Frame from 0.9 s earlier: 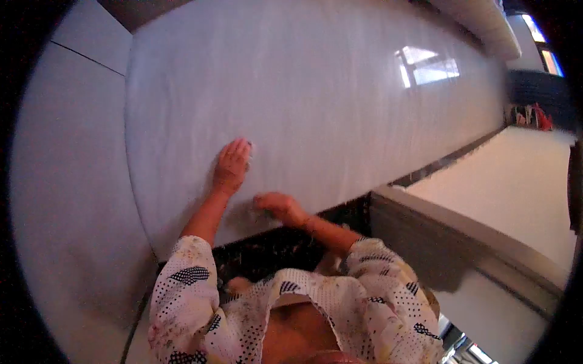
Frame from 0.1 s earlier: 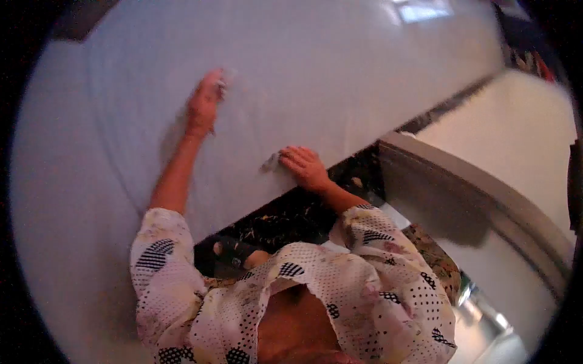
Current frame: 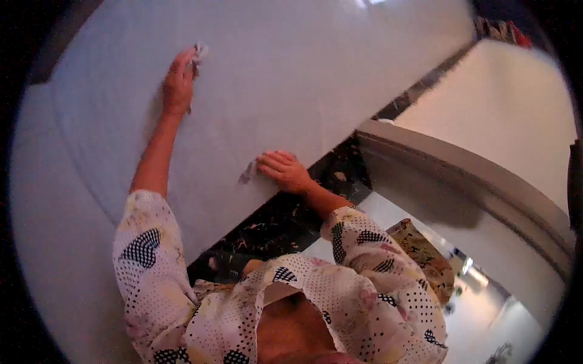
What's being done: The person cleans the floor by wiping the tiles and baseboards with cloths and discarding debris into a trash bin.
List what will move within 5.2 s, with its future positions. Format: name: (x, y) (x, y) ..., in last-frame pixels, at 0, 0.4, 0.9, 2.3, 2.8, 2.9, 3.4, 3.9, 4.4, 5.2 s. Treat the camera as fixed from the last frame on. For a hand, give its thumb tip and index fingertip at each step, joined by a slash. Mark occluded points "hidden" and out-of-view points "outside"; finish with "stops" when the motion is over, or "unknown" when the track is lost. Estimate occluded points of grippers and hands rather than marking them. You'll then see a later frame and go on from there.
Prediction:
crumpled white cloth: (197, 58) (330, 86) (343, 109) (299, 150) (225, 147) (192, 152) (277, 155) (195, 94) (316, 136) (166, 122)
small gray cloth: (250, 171) (263, 161) hidden (284, 197) (328, 82) (299, 89) (309, 160) (330, 144) (331, 144) (352, 160)
left hand: (194, 67)/(197, 53) (322, 89)/(333, 84) (338, 113)/(348, 108) (292, 152)/(304, 149) (220, 151)/(223, 138) (190, 155)/(188, 140) (263, 159)/(273, 150) (196, 101)/(194, 85) (306, 144)/(316, 139) (170, 128)/(161, 116)
right hand: (275, 175)/(262, 165) (278, 174)/(266, 163) (259, 192)/(254, 174) (296, 194)/(293, 190) (326, 93)/(326, 85) (311, 97)/(308, 89) (322, 164)/(318, 158) (336, 155)/(334, 143) (336, 156)/(336, 143) (358, 168)/(357, 159)

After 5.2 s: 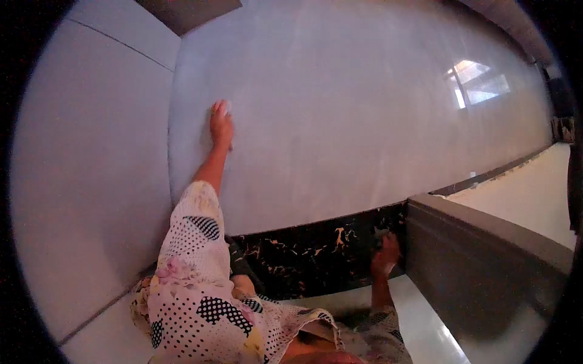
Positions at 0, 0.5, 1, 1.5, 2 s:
crumpled white cloth: (227, 109) (358, 166) (323, 176) (274, 62) (372, 173)
small gray cloth: (381, 236) (371, 233) (351, 197) (365, 250) (363, 248)
left hand: (228, 116)/(226, 103) (346, 172)/(357, 166) (311, 177)/(323, 171) (272, 66)/(271, 53) (358, 177)/(371, 174)
right hand: (383, 247)/(386, 236) (375, 245)/(375, 235) (352, 214)/(357, 202) (368, 264)/(371, 251) (363, 262)/(369, 249)

